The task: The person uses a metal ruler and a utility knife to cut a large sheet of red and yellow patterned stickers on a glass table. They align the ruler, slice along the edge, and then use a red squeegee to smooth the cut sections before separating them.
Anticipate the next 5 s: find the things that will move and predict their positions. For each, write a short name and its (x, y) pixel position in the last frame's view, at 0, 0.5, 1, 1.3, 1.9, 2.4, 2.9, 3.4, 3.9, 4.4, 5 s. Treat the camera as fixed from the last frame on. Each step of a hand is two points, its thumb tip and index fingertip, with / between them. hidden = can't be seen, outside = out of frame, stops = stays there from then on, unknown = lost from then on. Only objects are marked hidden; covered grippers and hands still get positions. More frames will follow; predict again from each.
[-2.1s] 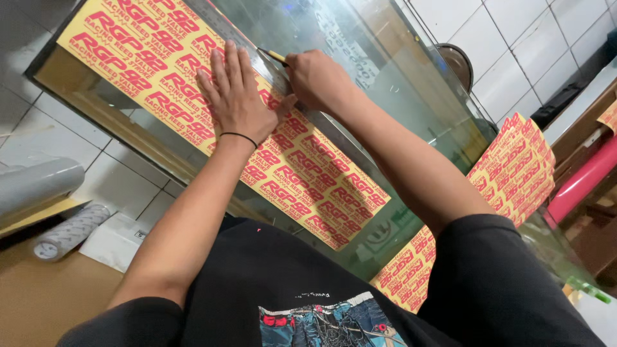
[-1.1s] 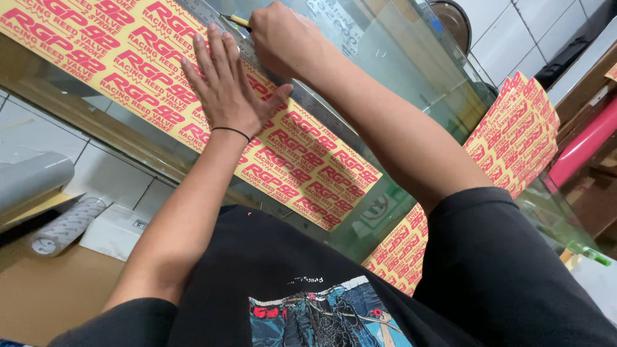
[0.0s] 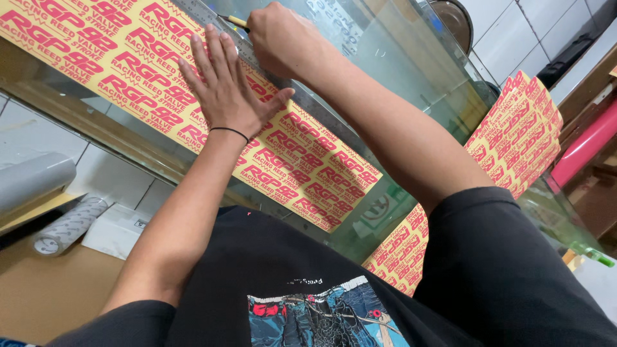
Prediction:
red and yellow sticker sheet: (188, 87) (182, 98) (197, 104) (208, 104) (221, 125) (244, 132) (243, 133) (239, 130) (245, 130) (213, 111) (204, 92)
long metal ruler: (265, 63) (245, 52) (268, 72) (269, 76) (291, 97) (305, 104) (303, 103) (302, 104) (306, 104) (266, 78) (263, 71)
yellow utility knife: (237, 21) (276, 61) (342, 120) (338, 117) (339, 113) (337, 111) (337, 112) (374, 152) (408, 178) (377, 136) (373, 127)
left hand: (295, 88)/(222, 33) (289, 89)/(220, 32) (295, 92)/(225, 36) (342, 148)/(305, 106) (355, 147)/(310, 109) (369, 154)/(313, 110) (370, 154)/(313, 110) (363, 153)/(312, 109) (366, 155)/(313, 108) (341, 172)/(309, 123) (322, 138)/(322, 95)
right hand: (259, 36)/(270, 45) (286, 76)/(298, 83) (350, 133)/(359, 135) (349, 132)/(351, 129) (351, 125)/(357, 128) (351, 123)/(354, 126) (355, 124)/(357, 127) (383, 164)/(384, 162) (418, 191)/(414, 177) (378, 149)/(382, 145) (372, 143)/(377, 141)

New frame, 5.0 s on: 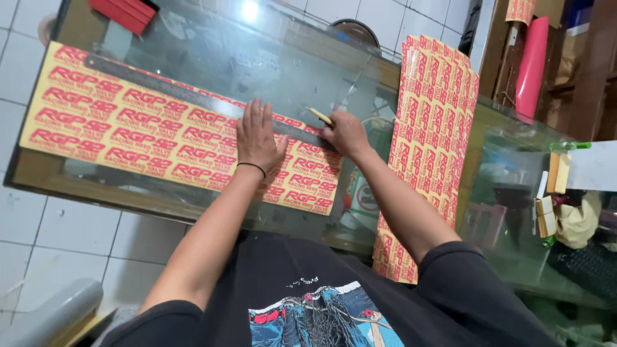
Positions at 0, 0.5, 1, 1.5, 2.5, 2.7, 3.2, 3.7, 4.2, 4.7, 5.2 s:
red and yellow sticker sheet: (183, 130) (200, 136) (198, 143) (196, 136) (202, 135) stops
long metal ruler: (222, 106) (235, 111) (237, 117) (233, 111) (216, 99) (217, 99) (211, 99) (198, 90) (213, 94) (210, 93) (207, 92)
yellow utility knife: (321, 117) (313, 119) (315, 121) (290, 91) (190, 71) (181, 63) (153, 49) (177, 28) (206, 59) (195, 79) (221, 10)
left hand: (285, 138)/(269, 104) (282, 126)/(278, 120) (275, 122)/(274, 120) (260, 127)/(266, 102) (138, 48)/(137, 46) (100, 30)/(98, 30) (116, 48)/(116, 42) (140, 54)/(137, 54) outside (34, 62)/(18, 46) (16, 66)/(16, 70)
right hand: (326, 128)/(330, 127) (313, 131)/(316, 125) (310, 130)/(316, 128) (277, 97)/(280, 96) (166, 78)/(182, 81) (166, 82)/(185, 67) (136, 53)/(146, 59) (167, 40)/(170, 44) (197, 69)/(202, 72) (191, 90)/(198, 82) (210, 13)/(216, 22)

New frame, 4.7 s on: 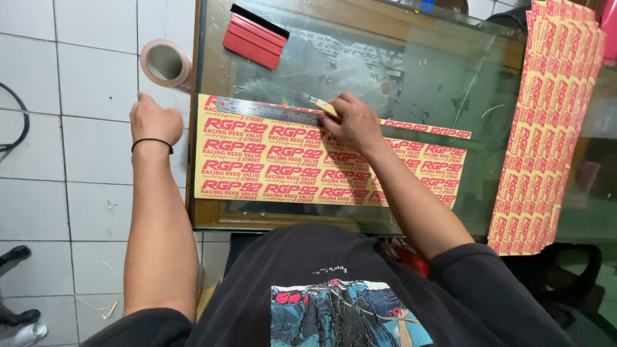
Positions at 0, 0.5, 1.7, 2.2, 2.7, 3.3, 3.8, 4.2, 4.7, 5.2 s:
red and yellow sticker sheet: (330, 156) (330, 156) (330, 156) (334, 155) (342, 154) (341, 156) (375, 161) (319, 83) (273, 110) (297, 121)
long metal ruler: (352, 124) (349, 124) (382, 145) (510, 119) (502, 120) (495, 116) (548, 129) (506, 122) (494, 122) (456, 122)
yellow utility knife: (326, 107) (365, 36) (435, 154) (506, 168) (489, 185) (486, 180) (541, 175) (506, 163) (488, 173) (450, 155)
left hand: (165, 113)/(142, 97) (159, 125)/(158, 127) (212, 158)/(193, 142) (433, 141)/(444, 119) (415, 66)/(429, 47) (443, 139)/(433, 124) (458, 144)/(434, 143) outside (231, 170)/(242, 172) (352, 136)/(338, 115)
right hand: (324, 119)/(327, 109) (352, 41)/(358, 49) (433, 161)/(437, 163) (502, 167)/(498, 166) (473, 183)/(485, 178) (470, 183)/(474, 186) (515, 179)/(518, 186) (486, 168)/(490, 177) (471, 173)/(476, 176) (437, 160)/(449, 154)

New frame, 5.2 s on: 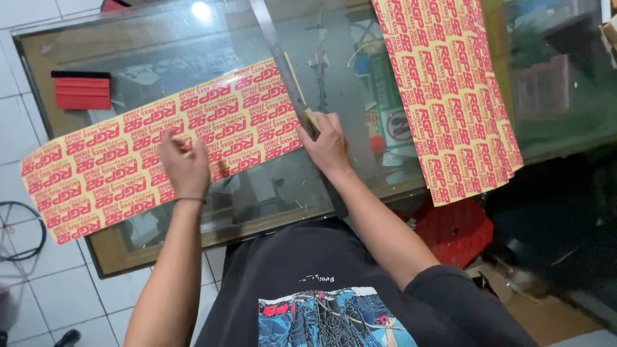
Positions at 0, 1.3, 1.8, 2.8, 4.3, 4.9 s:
red and yellow sticker sheet: (166, 147) (181, 141) stops
long metal ruler: (291, 87) (293, 100) (284, 103) (296, 103) (298, 108) (298, 108)
yellow utility knife: (312, 120) (316, 121) (355, 138) (376, 158) (350, 127) (350, 127)
left hand: (197, 142)/(171, 128) (299, 100)/(276, 56) (293, 132)/(296, 113) (299, 97)/(284, 60) stops
right hand: (298, 130)/(313, 120) (319, 126)/(315, 111) (343, 140)/(344, 140) (364, 153)/(383, 172) (318, 153)/(359, 118) (319, 153)/(359, 118)

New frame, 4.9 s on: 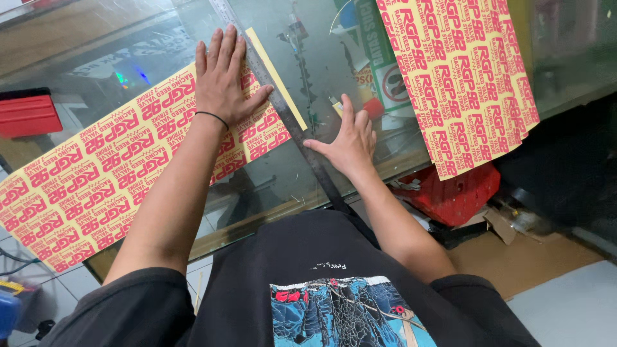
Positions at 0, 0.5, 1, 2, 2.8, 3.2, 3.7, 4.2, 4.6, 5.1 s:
red and yellow sticker sheet: (149, 152) (149, 152) (150, 152) (151, 152) (137, 163) (139, 162) (140, 160) (134, 166) (131, 167) (135, 159)
long metal ruler: (273, 94) (273, 94) (274, 94) (273, 94) (261, 70) (263, 67) (267, 70) (254, 97) (239, 105) (250, 113)
yellow utility knife: (337, 108) (338, 107) (337, 107) (337, 108) (262, 32) (263, 43) (311, 131) (318, 107) (310, 80) (331, 203)
left hand: (273, 86)/(244, 37) (274, 86)/(245, 35) (274, 86)/(245, 35) (274, 85)/(245, 34) (285, 106)/(245, 36) (279, 104)/(248, 35) (290, 104)/(247, 33) (283, 134)/(239, 75) (264, 144)/(229, 102) (266, 139)/(233, 99)
right hand: (305, 143)/(346, 95) (305, 142)/(346, 95) (305, 142)/(346, 95) (305, 143)/(346, 95) (269, 45)/(266, 37) (268, 56)/(269, 48) (316, 141)/(312, 128) (308, 125)/(321, 113) (316, 102)/(320, 98) (311, 213)/(329, 209)

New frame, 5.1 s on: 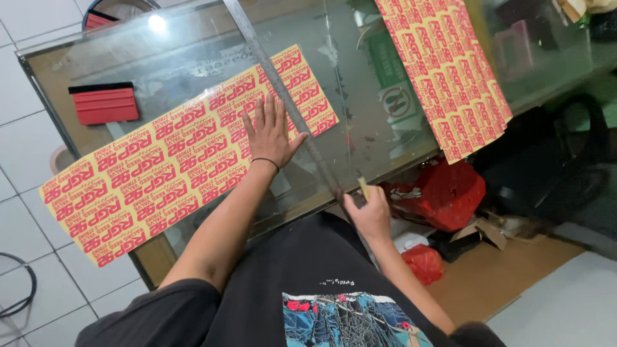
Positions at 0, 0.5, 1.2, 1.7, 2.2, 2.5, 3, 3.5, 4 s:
red and yellow sticker sheet: (193, 152) (188, 157) (188, 157) (190, 165) (268, 168) (276, 170) (279, 174) (275, 170) (271, 167)
long metal ruler: (294, 114) (270, 100) (279, 51) (281, 37) (333, 25) (282, 94) (243, 147) (240, 148) (236, 148)
yellow utility knife: (364, 187) (336, 188) (338, 95) (333, 80) (422, 102) (387, 114) (335, 108) (356, 127) (357, 127)
left hand: (307, 135)/(280, 102) (265, 141)/(230, 117) (264, 136)/(227, 118) (264, 143)/(232, 127) (337, 167)/(313, 146) (268, 175)/(237, 170) (190, 175)/(147, 187) (196, 166)/(144, 184) (194, 163)/(141, 182)
right hand: (347, 197)/(363, 193) (332, 202)/(340, 197) (332, 113)/(334, 96) (324, 101)/(327, 95) (409, 119)/(413, 107) (383, 135)/(379, 119) (341, 122)/(338, 102) (353, 116)/(352, 106) (356, 115)/(352, 106)

